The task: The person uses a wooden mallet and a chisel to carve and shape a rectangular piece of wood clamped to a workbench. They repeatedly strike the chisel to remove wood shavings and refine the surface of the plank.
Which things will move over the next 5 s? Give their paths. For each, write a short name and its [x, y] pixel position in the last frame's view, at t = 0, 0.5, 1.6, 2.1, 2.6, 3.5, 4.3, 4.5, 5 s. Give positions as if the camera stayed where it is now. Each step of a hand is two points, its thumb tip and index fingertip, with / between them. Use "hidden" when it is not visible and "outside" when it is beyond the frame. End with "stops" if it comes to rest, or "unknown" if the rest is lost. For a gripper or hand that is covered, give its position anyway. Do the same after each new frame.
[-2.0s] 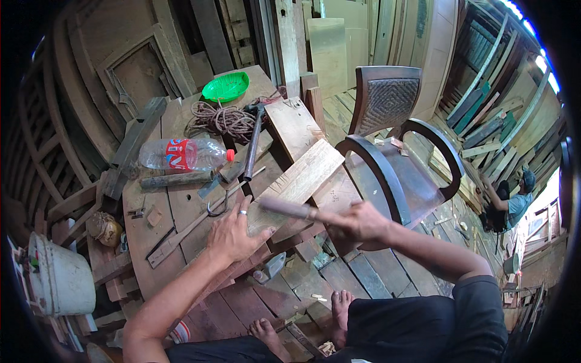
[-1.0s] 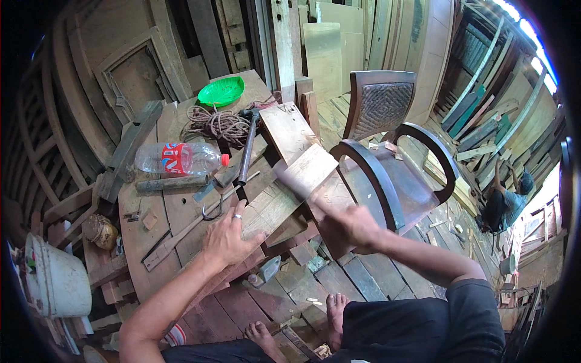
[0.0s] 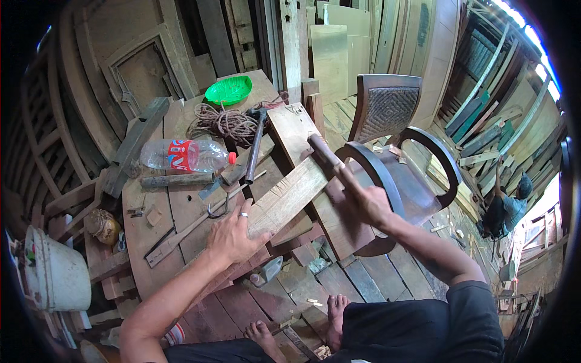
sandpaper-wrapped wooden stick: [336, 164] [308, 201] [333, 176] [301, 211] [310, 206] [338, 173] [338, 167] [338, 172] [342, 183]
long pale plank with saw marks: [272, 207] [270, 207] [269, 208] [265, 208] [266, 208] [269, 210] [268, 208] [268, 206] [262, 211]
left hand: [269, 235]/[243, 199] [267, 235]/[241, 196] [263, 235]/[243, 196] [263, 233]/[241, 196] [266, 234]/[242, 197] [266, 233]/[242, 197] [264, 234]/[250, 197] [259, 245]/[247, 199] [246, 258]/[233, 211]
right hand: [342, 205]/[337, 175] [326, 226]/[316, 199] [341, 207]/[333, 181] [328, 227]/[314, 203] [331, 224]/[321, 201] [344, 209]/[332, 183] [344, 201]/[346, 168] [342, 205]/[345, 172] [344, 213]/[349, 186]

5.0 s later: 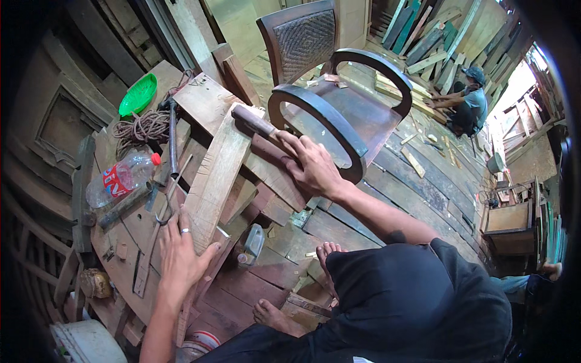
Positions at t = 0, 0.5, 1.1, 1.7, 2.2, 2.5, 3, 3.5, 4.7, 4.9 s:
sandpaper-wrapped wooden stick: [271, 132] [270, 132] [281, 118] [283, 129] [286, 132] [284, 137] [284, 135] [283, 134] [296, 131] [290, 137]
long pale plank with saw marks: [206, 197] [211, 184] [216, 175] [227, 182] [235, 186] [236, 188] [236, 187] hidden [236, 184] [236, 184]
left hand: [213, 249]/[180, 209] [221, 223]/[198, 184] [225, 218]/[209, 177] [230, 224]/[224, 187] [241, 230]/[234, 195] stops
right hand: [288, 163]/[280, 133] [287, 151]/[283, 127] [296, 134]/[288, 128] [300, 135]/[290, 148] [302, 138]/[296, 146] [295, 151]/[293, 132] [297, 151]/[296, 131] [293, 162]/[284, 136] [306, 144]/[299, 133] [297, 164]/[293, 129]

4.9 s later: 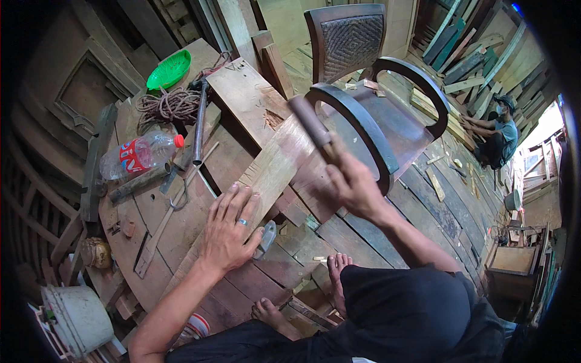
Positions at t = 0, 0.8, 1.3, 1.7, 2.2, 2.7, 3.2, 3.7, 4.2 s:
sandpaper-wrapped wooden stick: [325, 142] [311, 148] [321, 142] [327, 139] [325, 140] [323, 138] [289, 190] [327, 139] [285, 199]
long pale plank with saw marks: [261, 181] [259, 185] [260, 183] [261, 184] [258, 186] [261, 185] [251, 195] [252, 197] [241, 204]
left hand: [256, 230]/[253, 194] [255, 230]/[252, 197] [253, 230]/[252, 197] [254, 230]/[252, 197] [253, 230]/[252, 197] [256, 229]/[253, 196] [253, 230]/[254, 208] [253, 232]/[258, 222] [250, 233]/[255, 223]
right hand: [328, 171]/[330, 134] [322, 171]/[322, 142] [335, 158]/[334, 142] [342, 150]/[328, 148] [332, 165]/[335, 138] [328, 181]/[317, 154] [321, 202]/[300, 179] [333, 181]/[322, 153] [316, 211]/[297, 189]

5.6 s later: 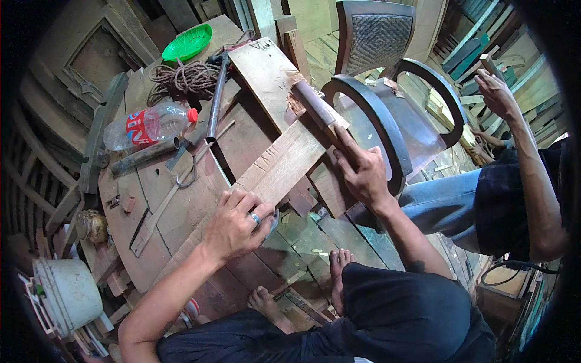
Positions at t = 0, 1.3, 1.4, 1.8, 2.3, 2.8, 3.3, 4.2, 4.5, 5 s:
sandpaper-wrapped wooden stick: [331, 124] [329, 123] [331, 124] [329, 122] [329, 124] [335, 122] [337, 120] [343, 117] [347, 119] [356, 127]
right hand: [336, 157]/[336, 127] [338, 160]/[335, 123] [338, 160]/[335, 123] [339, 160]/[335, 123] [338, 160]/[334, 123] [345, 155]/[340, 122] [351, 148]/[352, 122] [358, 140]/[356, 123] [362, 140]/[358, 127] [371, 153]/[371, 132]

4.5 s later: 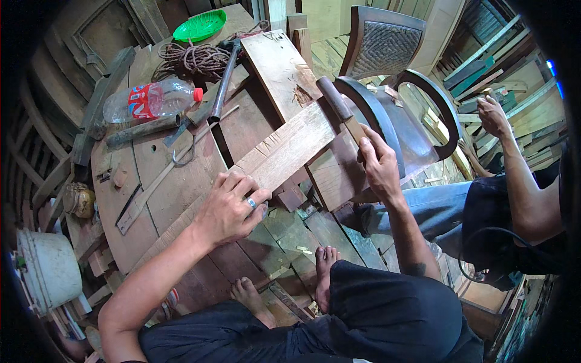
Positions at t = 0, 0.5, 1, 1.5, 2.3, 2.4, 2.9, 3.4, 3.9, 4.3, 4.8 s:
sandpaper-wrapped wooden stick: [349, 119] [357, 127] [339, 139] [321, 164] [351, 157] [328, 193] [361, 147] [328, 186] [358, 169] [331, 189] [331, 140]
left hand: [259, 208]/[265, 196] [259, 208]/[266, 197] [259, 209]/[265, 197] [259, 208]/[266, 198] [262, 209]/[267, 196] [260, 210]/[266, 196] [261, 210]/[266, 196] [260, 207]/[263, 194] [255, 201]/[253, 173] [259, 207]/[256, 158] [257, 203]/[264, 179]
right hand: [361, 140]/[359, 128] [369, 153]/[371, 133] [344, 179]/[342, 148] [349, 178]/[344, 148] [353, 193]/[352, 167] [348, 205]/[340, 182] [358, 185]/[359, 157] [350, 199]/[339, 177] [353, 206]/[354, 179] [349, 213]/[341, 185] [337, 176]/[330, 149]

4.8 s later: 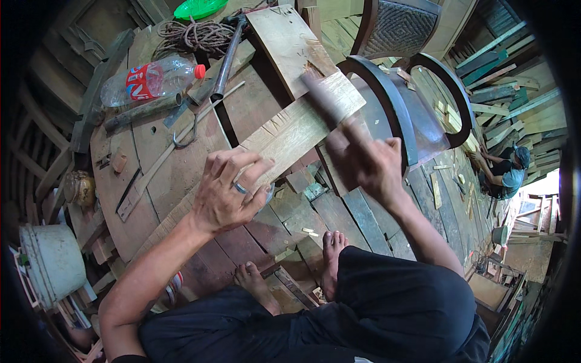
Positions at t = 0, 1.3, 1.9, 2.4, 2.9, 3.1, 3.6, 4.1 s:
sandpaper-wrapped wooden stick: [341, 121] [336, 117] [308, 132] [347, 98] [315, 144] [327, 132] [339, 121] [404, 43]
left hand: [262, 187]/[269, 162] [262, 187]/[263, 179] [263, 188]/[263, 177] [265, 189]/[266, 177] [263, 189]/[263, 178] [267, 188]/[265, 174] [271, 189]/[271, 168] [272, 185]/[270, 142]
right hand: [347, 159]/[340, 131] [345, 150]/[339, 126] [327, 153]/[317, 132] [345, 142]/[338, 120] [336, 163]/[324, 143] [347, 158]/[339, 135] [349, 153]/[341, 129] [427, 70]/[424, 51]

